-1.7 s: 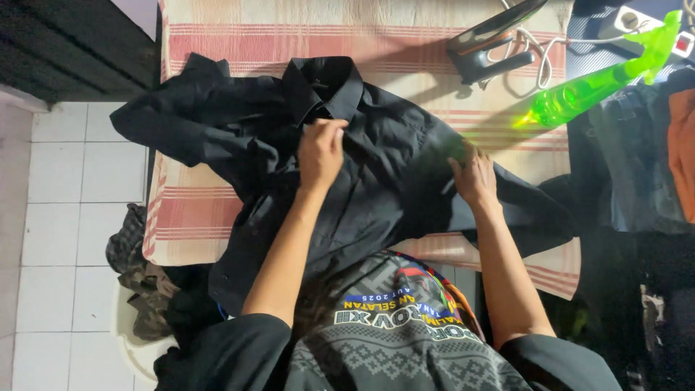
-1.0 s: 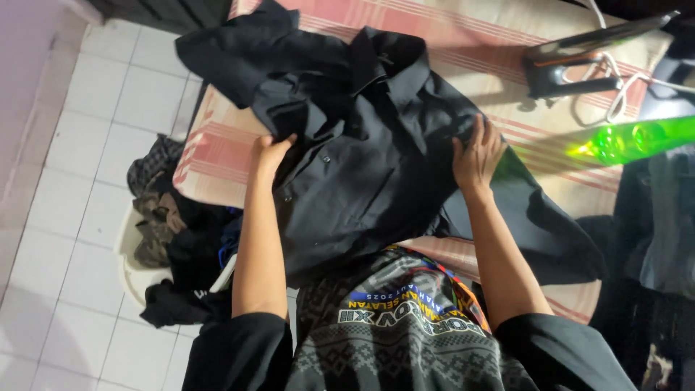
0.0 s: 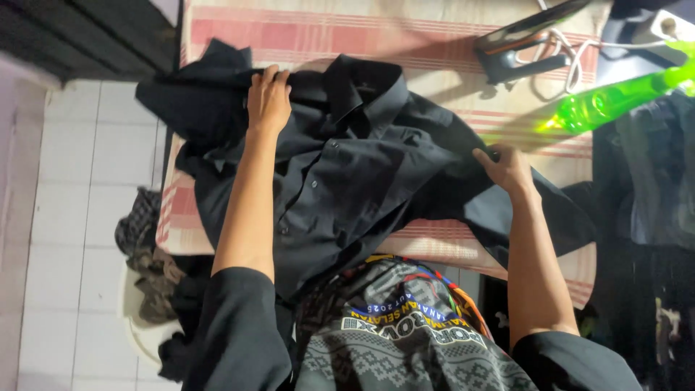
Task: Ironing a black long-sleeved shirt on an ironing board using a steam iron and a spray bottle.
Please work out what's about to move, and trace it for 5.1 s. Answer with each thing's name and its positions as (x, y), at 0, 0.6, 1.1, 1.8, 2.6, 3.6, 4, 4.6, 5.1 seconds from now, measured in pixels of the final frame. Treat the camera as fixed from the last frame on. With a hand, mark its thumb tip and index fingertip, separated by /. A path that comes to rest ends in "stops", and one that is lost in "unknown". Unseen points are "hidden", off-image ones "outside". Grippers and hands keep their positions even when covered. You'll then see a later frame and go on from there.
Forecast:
black long-sleeved shirt: (347, 174) (363, 123) (360, 123) (367, 118) (374, 115) (359, 113) (358, 131) (354, 136) (338, 136)
left hand: (287, 88)/(286, 73) outside (414, 44)/(428, 41) (421, 32)/(417, 24) (431, 43)/(421, 32) (391, 88)/(389, 77) (394, 220)/(396, 208) (376, 206)/(373, 208) (290, 209)/(289, 194)
right hand: (476, 151)/(494, 166) (508, 91)/(520, 88) (461, 99)/(464, 79) (464, 99)/(478, 73) (463, 100)/(473, 63) (456, 116)/(469, 90) (421, 196)/(431, 198) (377, 204)/(385, 198) (382, 206)/(369, 211)

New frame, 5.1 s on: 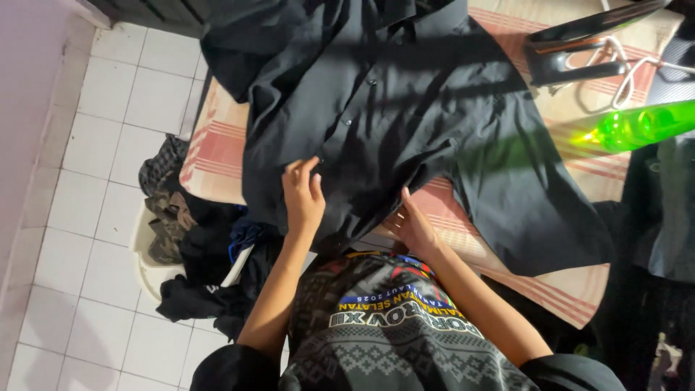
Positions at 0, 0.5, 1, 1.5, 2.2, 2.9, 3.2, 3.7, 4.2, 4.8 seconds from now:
black long-sleeved shirt: (375, 114) (356, 117) (355, 127) (346, 125) (352, 129) (358, 130) (356, 131) (362, 137) stops
left hand: (315, 176)/(317, 160) (266, 181)/(269, 171) (261, 183)/(260, 167) (248, 180)/(244, 169) (363, 234)/(353, 233) (385, 255)/(387, 238) (399, 241)/(398, 218) (413, 264)/(409, 265) (368, 269)/(359, 263) (388, 227)/(396, 221)
right hand: (403, 192)/(388, 195) (349, 206)/(343, 212) (368, 219)/(356, 225) (318, 259)/(331, 258) (409, 203)/(412, 205) (466, 221)/(458, 222) (524, 233)/(510, 240) (575, 220)/(561, 230) (408, 249)/(405, 248) (416, 267)/(421, 267)

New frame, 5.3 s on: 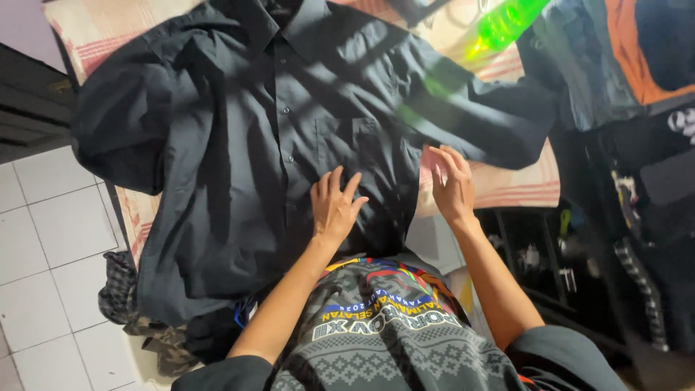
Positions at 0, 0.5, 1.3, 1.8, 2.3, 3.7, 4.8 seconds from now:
black long-sleeved shirt: (295, 152) (308, 134) (304, 130) (280, 140) (279, 150) (294, 150) (301, 136)
left hand: (365, 198)/(356, 176) (366, 176)/(351, 156) (281, 192)/(276, 202) (207, 186)/(151, 186) (161, 192)/(136, 188) (270, 263)/(272, 267) (339, 163)/(327, 139)
right hand: (436, 169)/(432, 148) (406, 70)/(400, 47) (367, 122)/(354, 99) (316, 174)/(300, 151) (283, 206)/(263, 189) (320, 175)/(305, 154) (343, 52)/(331, 30)

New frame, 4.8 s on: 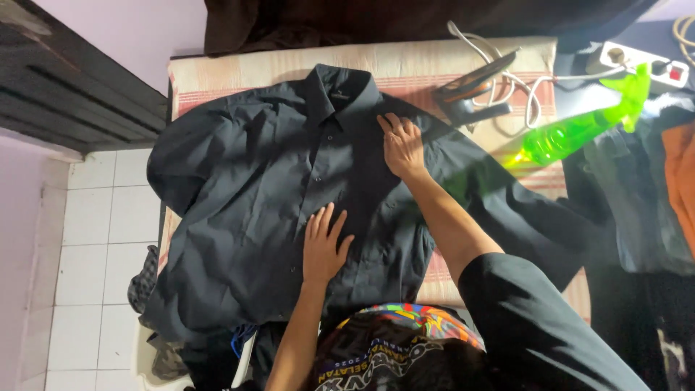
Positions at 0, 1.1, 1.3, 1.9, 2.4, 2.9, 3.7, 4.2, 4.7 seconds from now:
left hand: (351, 234)/(345, 211) (352, 225)/(346, 204) (352, 225)/(346, 204) (350, 224)/(345, 204) (351, 226)/(345, 205) (353, 228)/(347, 206) (305, 229)/(290, 220) (313, 240)/(309, 229) (399, 258)/(394, 227)
right hand: (386, 135)/(378, 116) (385, 91)/(386, 89) (384, 91)/(385, 91) (382, 97)/(385, 95) (382, 104)/(378, 86) (377, 128)/(393, 106) (352, 189)/(357, 162) (364, 190)/(369, 168) (559, 151)/(620, 154)

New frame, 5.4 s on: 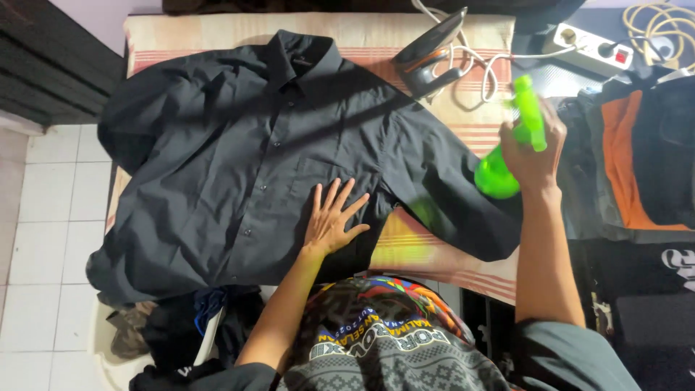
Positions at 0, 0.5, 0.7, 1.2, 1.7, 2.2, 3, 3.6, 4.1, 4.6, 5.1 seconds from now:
green spray bottle: (515, 147) (398, 216) (384, 214) (412, 233) (420, 262) (344, 302) (309, 354) (348, 341) (337, 335) (335, 335) (349, 349)
left hand: (370, 228)/(368, 194) (321, 224)/(308, 193) (316, 225)/(303, 197) (316, 223)/(304, 198) (302, 223)/(296, 206) (250, 251)/(251, 240) (222, 229)/(226, 228) (236, 218)/(240, 220) (239, 207)/(242, 214) stops
right hand: (506, 123)/(514, 105) (375, 187)/(377, 184) (366, 184)/(365, 186) (392, 197)/(397, 202) (400, 238)/(402, 234) (326, 275)/(327, 262) (297, 330)/(296, 305) (340, 314)/(344, 293) (313, 319)/(312, 300) (291, 324)/(292, 308) (317, 331)/(316, 314)

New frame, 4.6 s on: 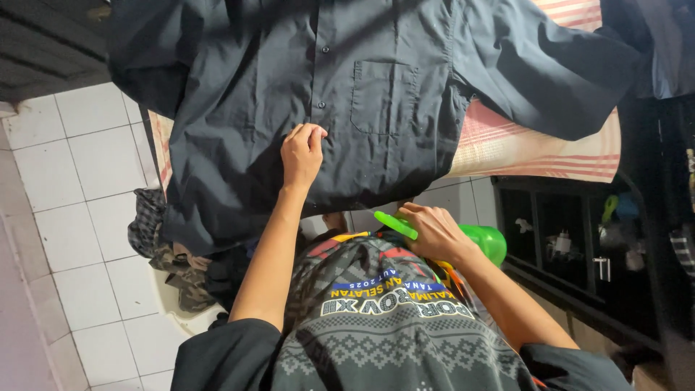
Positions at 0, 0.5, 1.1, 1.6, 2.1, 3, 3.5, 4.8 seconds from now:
green spray bottle: (456, 239) (465, 251) (479, 215) (519, 140) outside outside outside outside
left hand: (319, 128)/(323, 136) (320, 128)/(322, 136) (361, 118)/(367, 109) (375, 105)/(376, 93) (413, 100)/(397, 75) (410, 98)/(397, 74) (396, 90)/(381, 73) (382, 99)/(368, 71)
right hand: (407, 237)/(402, 223) (426, 242)/(419, 226) (457, 188)/(456, 173) (504, 104)/(502, 98) outside outside outside outside

